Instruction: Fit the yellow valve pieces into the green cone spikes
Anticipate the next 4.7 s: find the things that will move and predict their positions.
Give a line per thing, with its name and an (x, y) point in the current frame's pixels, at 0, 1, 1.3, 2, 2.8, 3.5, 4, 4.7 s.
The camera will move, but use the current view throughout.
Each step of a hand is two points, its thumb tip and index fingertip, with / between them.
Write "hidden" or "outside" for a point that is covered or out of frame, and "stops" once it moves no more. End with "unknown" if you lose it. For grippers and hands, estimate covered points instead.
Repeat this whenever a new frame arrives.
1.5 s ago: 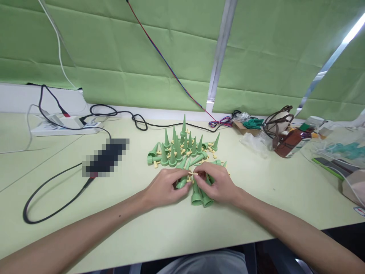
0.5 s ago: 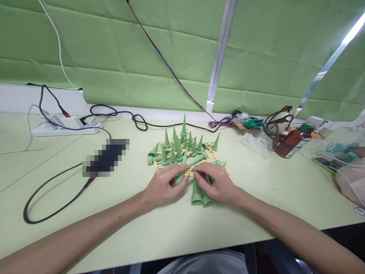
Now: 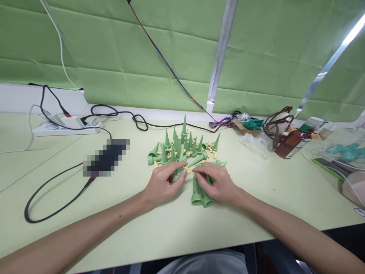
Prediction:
left hand: (184, 172)/(187, 165) (188, 176)/(192, 167) (188, 179)/(193, 167) stops

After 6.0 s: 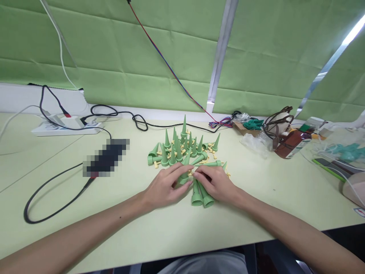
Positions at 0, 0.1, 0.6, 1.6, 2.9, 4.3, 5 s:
green cone spike: (184, 174) (184, 173) (185, 173) (185, 174) (185, 174) (191, 178) (196, 175)
yellow valve piece: (192, 174) (192, 173) (192, 176) (192, 176) (192, 175) (197, 186) (202, 184)
left hand: (189, 182)/(194, 169) (189, 181)/(194, 169) (190, 182)/(195, 170) (189, 183)/(193, 170) (190, 183)/(193, 170) (192, 190)/(199, 180) (191, 188)/(202, 179)
right hand: (195, 174)/(198, 182) (194, 176)/(196, 178) (195, 176)/(201, 184) (195, 177)/(197, 182) (194, 179)/(196, 183) (197, 171)/(201, 178) (204, 169)/(206, 176)

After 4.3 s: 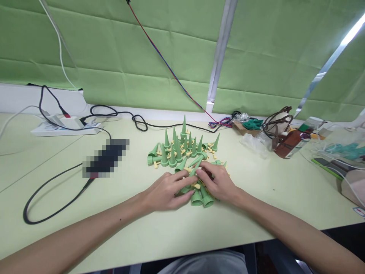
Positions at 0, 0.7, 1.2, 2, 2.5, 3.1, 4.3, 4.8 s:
green cone spike: (190, 178) (195, 175) (206, 160) (230, 146) (221, 149) (220, 150) (220, 144) (220, 144)
yellow valve piece: (196, 186) (202, 184) (208, 169) hidden hidden hidden hidden hidden
left hand: (192, 190)/(198, 181) (191, 188)/(201, 179) (189, 186)/(195, 178) (188, 186)/(194, 186) (189, 187)/(194, 186) (189, 187)/(193, 188) (183, 193)/(193, 188) unknown
right hand: (197, 171)/(200, 178) (203, 169)/(205, 177) (214, 156)/(214, 162) (228, 141)/(227, 146) (218, 146)/(220, 151) (221, 145)/(221, 149) (201, 163)/(199, 167) (201, 163)/(199, 167)

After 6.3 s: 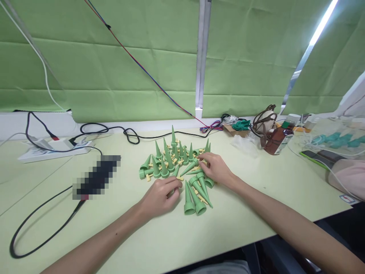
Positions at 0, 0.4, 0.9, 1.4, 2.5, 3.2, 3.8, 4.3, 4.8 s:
green cone spike: (189, 167) (189, 167) (189, 167) (189, 168) (176, 180) (175, 177) (173, 172) stops
left hand: (177, 187)/(183, 191) (177, 190)/(183, 195) (177, 191)/(182, 197) (178, 192)/(182, 198) (180, 182)/(184, 176) (181, 180)/(169, 192) (178, 176)/(166, 191) (177, 177)/(173, 184) (177, 178)/(175, 185)
right hand: (201, 162)/(197, 160) (200, 164)/(193, 160) (199, 165)/(194, 163) (197, 165)/(194, 161) (189, 177)/(184, 175) (199, 164)/(194, 163) (195, 171)/(193, 174) stops

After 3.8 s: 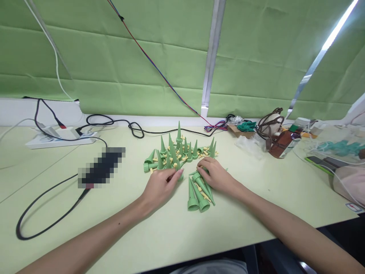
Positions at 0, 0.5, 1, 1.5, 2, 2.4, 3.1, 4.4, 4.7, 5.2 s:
yellow valve piece: hidden hidden hidden hidden hidden hidden hidden (197, 166) (190, 175) (189, 176)
left hand: (182, 171)/(170, 186) (181, 173)/(177, 180) (181, 173)/(179, 180) (182, 174)/(179, 183) (183, 174)/(179, 184) (183, 175)/(178, 185) (183, 176)/(177, 187) (183, 176)/(179, 185) (187, 180)/(186, 180) (185, 180)/(185, 187)
right hand: (199, 168)/(197, 171) (199, 169)/(196, 172) (199, 168)/(197, 172) (199, 169)/(195, 172) (199, 168)/(194, 169) (200, 166)/(193, 167) (198, 171)/(194, 168) (200, 164)/(195, 165) (196, 171)/(190, 172) (194, 174)/(189, 173)

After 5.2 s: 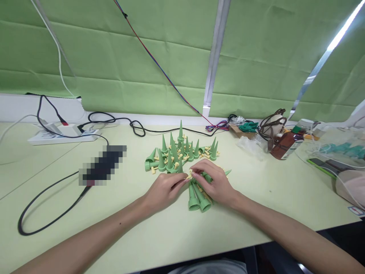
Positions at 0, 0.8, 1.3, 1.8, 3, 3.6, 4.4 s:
green cone spike: (180, 167) (180, 167) (180, 167) (180, 167) (181, 177) stops
left hand: (186, 180)/(186, 186) (187, 181)/(187, 187) (185, 179)/(187, 174) (182, 173)/(180, 158) (185, 183)/(184, 186) stops
right hand: (196, 173)/(190, 172) (191, 180)/(195, 184) (193, 178)/(196, 184) (193, 178)/(196, 183) (194, 178)/(195, 182) (193, 179)/(194, 184) (193, 180)/(196, 186)

